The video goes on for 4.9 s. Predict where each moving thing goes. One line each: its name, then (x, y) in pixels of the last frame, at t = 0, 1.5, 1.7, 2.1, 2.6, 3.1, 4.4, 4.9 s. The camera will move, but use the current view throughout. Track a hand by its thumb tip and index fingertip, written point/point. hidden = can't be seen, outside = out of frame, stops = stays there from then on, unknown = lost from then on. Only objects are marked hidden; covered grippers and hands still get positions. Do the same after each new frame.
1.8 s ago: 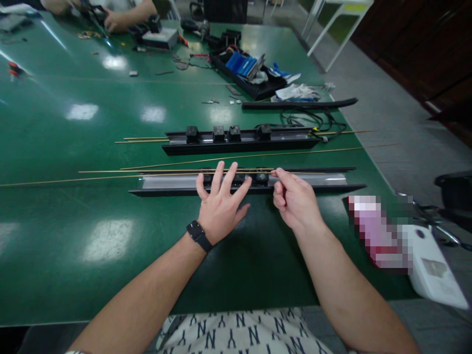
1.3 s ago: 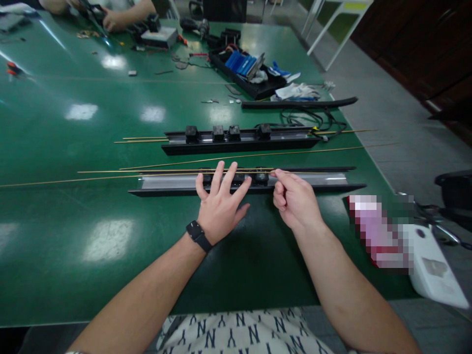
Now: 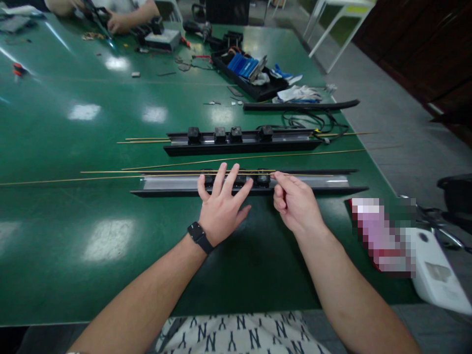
right hand: (274, 170)/(273, 176) (272, 171)/(273, 176) (274, 170)/(273, 176) (275, 171)/(274, 176) (273, 171)/(273, 176) (275, 171)/(274, 176) (278, 167)/(274, 178) (275, 182)/(275, 171)

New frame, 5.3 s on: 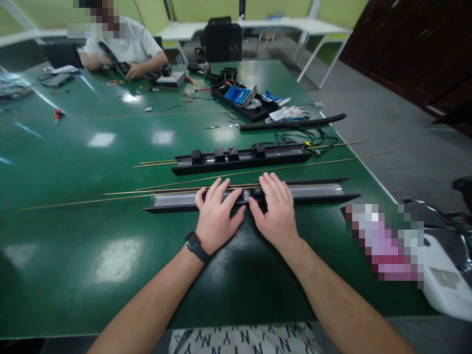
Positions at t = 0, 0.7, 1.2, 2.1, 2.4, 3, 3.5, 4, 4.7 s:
left hand: (241, 205)/(241, 191) (232, 202)/(230, 188) (237, 208)/(237, 192) (242, 213)/(242, 193) (241, 213)/(242, 193) unknown
right hand: (252, 199)/(257, 176) (265, 195)/(271, 176) (268, 188)/(266, 195) (269, 182)/(268, 189) stops

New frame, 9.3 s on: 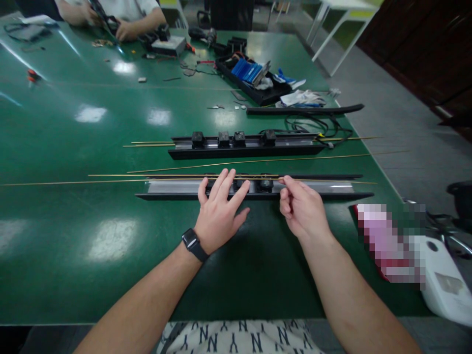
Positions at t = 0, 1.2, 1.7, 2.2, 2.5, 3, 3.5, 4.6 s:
long thin brass rod: (191, 179) (193, 179) (195, 179) (196, 178) (197, 179) (199, 179) stops

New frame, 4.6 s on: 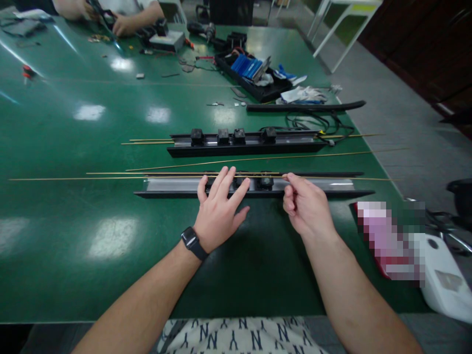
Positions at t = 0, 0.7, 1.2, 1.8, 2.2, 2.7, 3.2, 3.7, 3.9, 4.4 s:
long thin brass rod: (201, 176) (202, 176) (204, 176) (211, 176) stops

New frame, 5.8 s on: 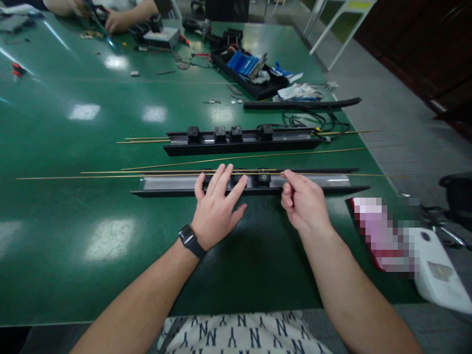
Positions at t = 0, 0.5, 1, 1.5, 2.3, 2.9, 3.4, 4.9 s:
long thin brass rod: (209, 175) (206, 174) (209, 174) (211, 173) (218, 173) (224, 174) (225, 174) (229, 175)

